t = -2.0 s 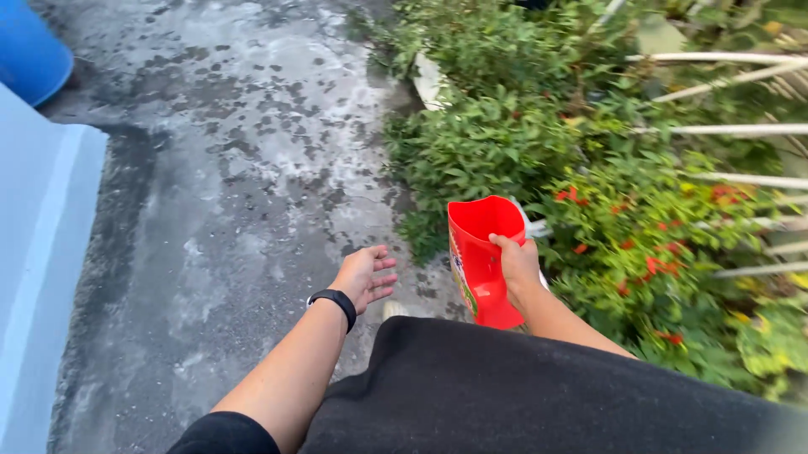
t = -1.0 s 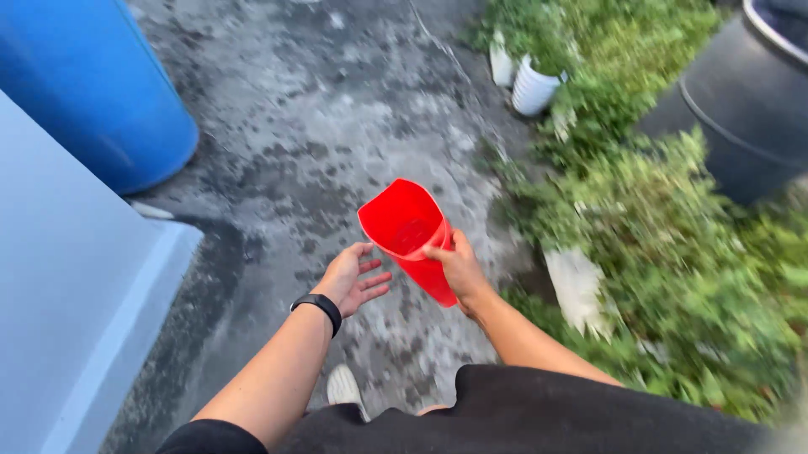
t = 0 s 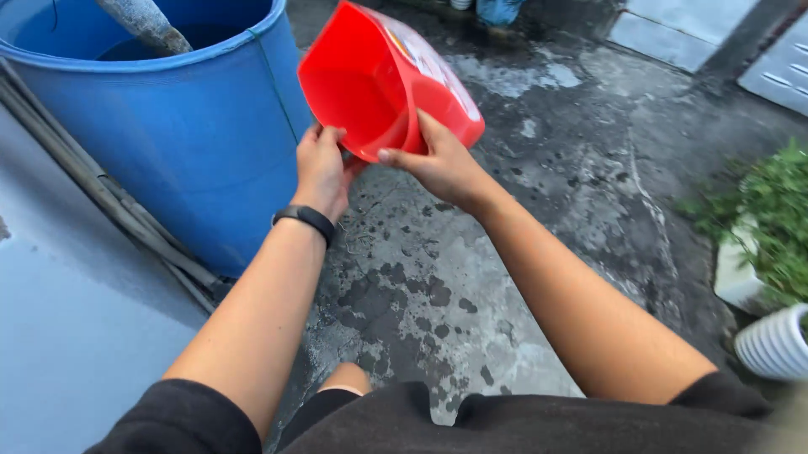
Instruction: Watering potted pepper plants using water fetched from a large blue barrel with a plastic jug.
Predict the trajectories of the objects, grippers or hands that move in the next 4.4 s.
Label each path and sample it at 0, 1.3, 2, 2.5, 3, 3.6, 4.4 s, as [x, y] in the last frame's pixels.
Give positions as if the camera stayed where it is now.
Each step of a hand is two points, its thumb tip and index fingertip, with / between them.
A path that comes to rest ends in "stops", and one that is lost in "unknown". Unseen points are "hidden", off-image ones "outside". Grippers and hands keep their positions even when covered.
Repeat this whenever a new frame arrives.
red cut-open plastic detergent jug: [385, 88] [166, 10] [155, 59] [175, 77] [186, 72] outside outside
left hand: [338, 131]/[345, 120] [169, 55]/[180, 66] [166, 76]/[144, 100] [182, 92]/[162, 113] [180, 81]/[163, 96] [132, 18]/[160, 50] outside
right hand: [381, 158]/[384, 126] [214, 38]/[183, 20] [213, 87]/[208, 84] [236, 103]/[237, 109] [185, 69]/[181, 78] outside outside

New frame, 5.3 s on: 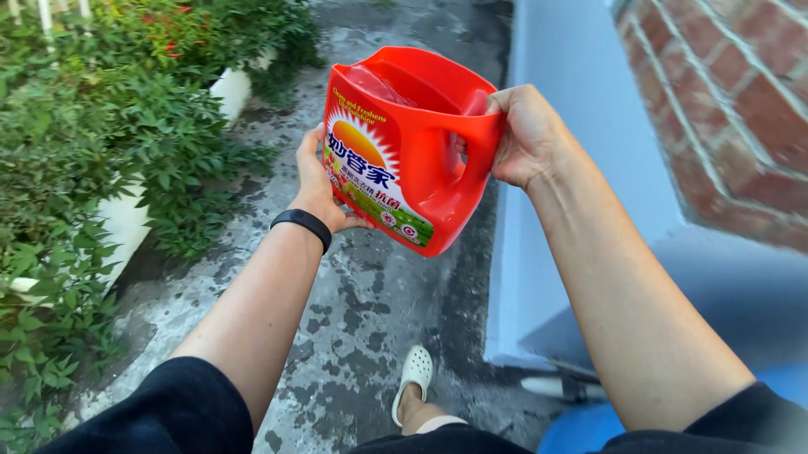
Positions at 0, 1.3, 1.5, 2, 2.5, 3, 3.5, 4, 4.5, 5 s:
red cut-open plastic detergent jug: [407, 149] outside outside outside outside outside outside outside outside outside
left hand: [321, 121]/[365, 141] outside outside outside outside outside outside outside outside outside
right hand: [483, 113]/[468, 102] outside outside outside outside outside outside outside outside outside

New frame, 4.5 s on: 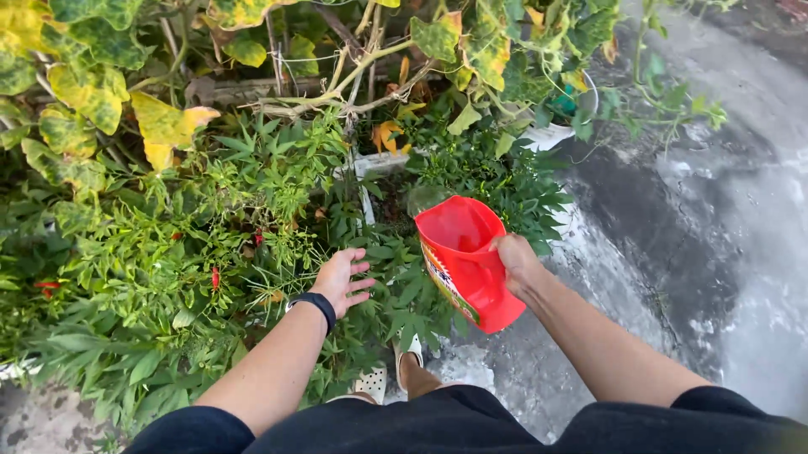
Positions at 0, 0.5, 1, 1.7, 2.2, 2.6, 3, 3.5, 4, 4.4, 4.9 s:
red cut-open plastic detergent jug: [466, 262] [478, 245] [506, 255] [569, 226] [628, 144] [612, 172] [404, 260] outside outside outside hidden
left hand: [356, 253]/[363, 252] [371, 232]/[378, 235] [379, 232]/[382, 234] [379, 236]/[384, 237] [378, 240]/[383, 237] [375, 242]/[380, 238] [308, 304]/[315, 291] outside outside outside unknown
right hand: [491, 250]/[483, 248] [472, 216]/[474, 215] [483, 204]/[490, 215] [518, 178]/[541, 193] [534, 182]/[553, 160] [524, 176]/[557, 155] [423, 220]/[417, 226] outside outside outside unknown

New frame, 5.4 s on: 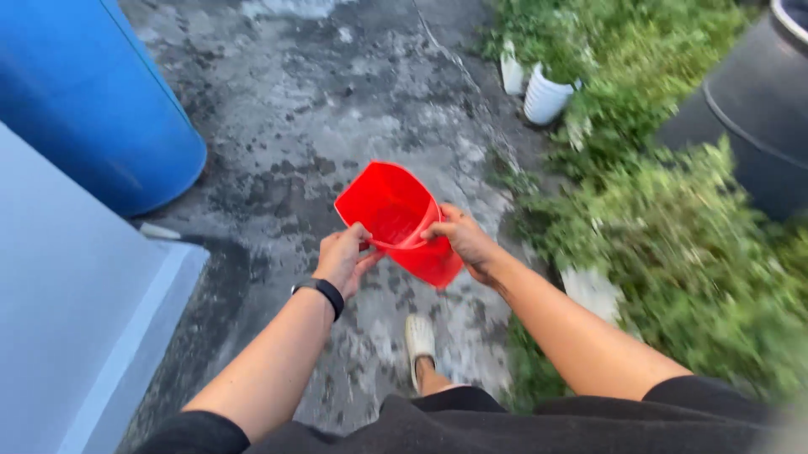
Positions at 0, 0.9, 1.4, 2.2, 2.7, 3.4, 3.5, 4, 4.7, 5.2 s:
red cut-open plastic detergent jug: [398, 223] outside outside outside outside outside outside outside outside outside
left hand: [365, 227]/[370, 228] outside outside outside outside outside outside outside outside outside
right hand: [427, 232]/[418, 215] outside outside outside outside [51, 28]/[41, 39] [59, 20]/[54, 34] outside outside outside

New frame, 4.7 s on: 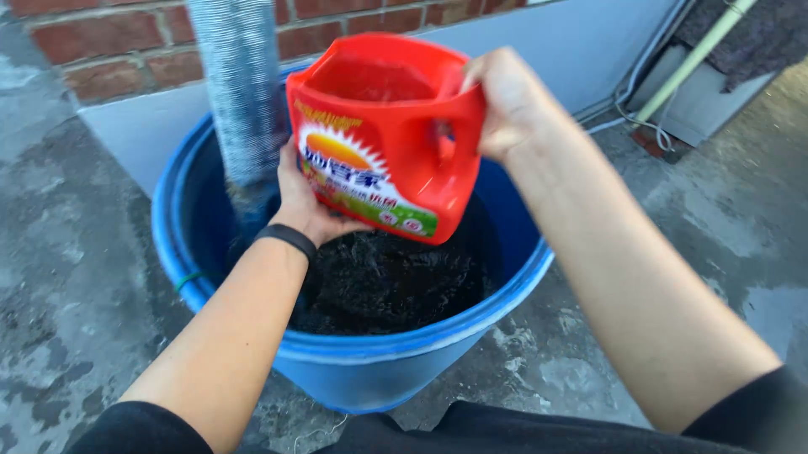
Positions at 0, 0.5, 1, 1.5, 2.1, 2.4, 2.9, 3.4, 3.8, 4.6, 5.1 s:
red cut-open plastic detergent jug: [385, 136] [292, 89] [186, 115] outside outside outside outside outside outside outside outside
left hand: [284, 137]/[342, 145] [91, 51]/[231, 63] outside/[127, 107] outside outside outside outside outside outside outside outside
right hand: [462, 79]/[440, 69] outside outside outside outside outside outside outside outside outside outside

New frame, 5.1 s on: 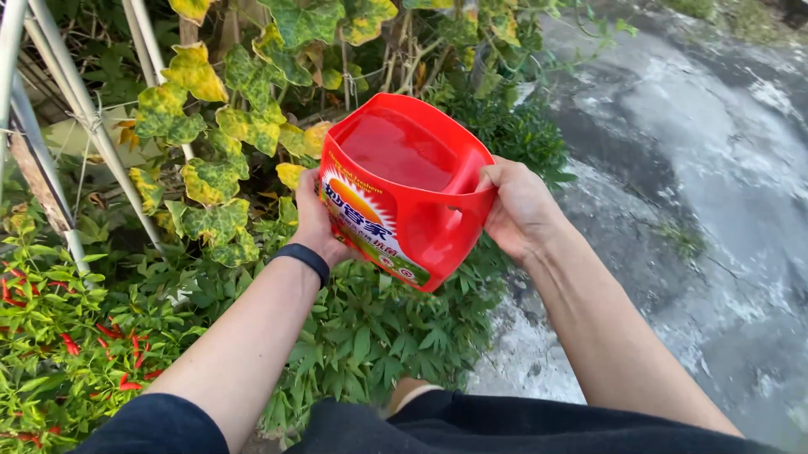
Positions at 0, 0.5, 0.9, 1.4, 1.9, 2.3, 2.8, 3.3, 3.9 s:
red cut-open plastic detergent jug: [404, 192] [424, 115] [452, 97] [418, 90] [425, 88] [427, 54] [439, 80] [435, 1] [427, 69]
left hand: [315, 164]/[363, 169] [347, 97]/[385, 113] [390, 115]/[398, 130] [342, 103]/[350, 109] [308, 128]/[314, 132] [297, 136]/[300, 141] [297, 135]/[302, 139] [292, 142]/[296, 143] [328, 140]/[328, 139]
right hand: [480, 189]/[464, 166] [487, 105]/[468, 87] [493, 74]/[476, 69] [404, 36]/[399, 44] [387, 37]/[394, 49] [370, 16]/[387, 18] [402, 29]/[410, 41] [376, 53]/[384, 29] [380, 41]/[403, 36]

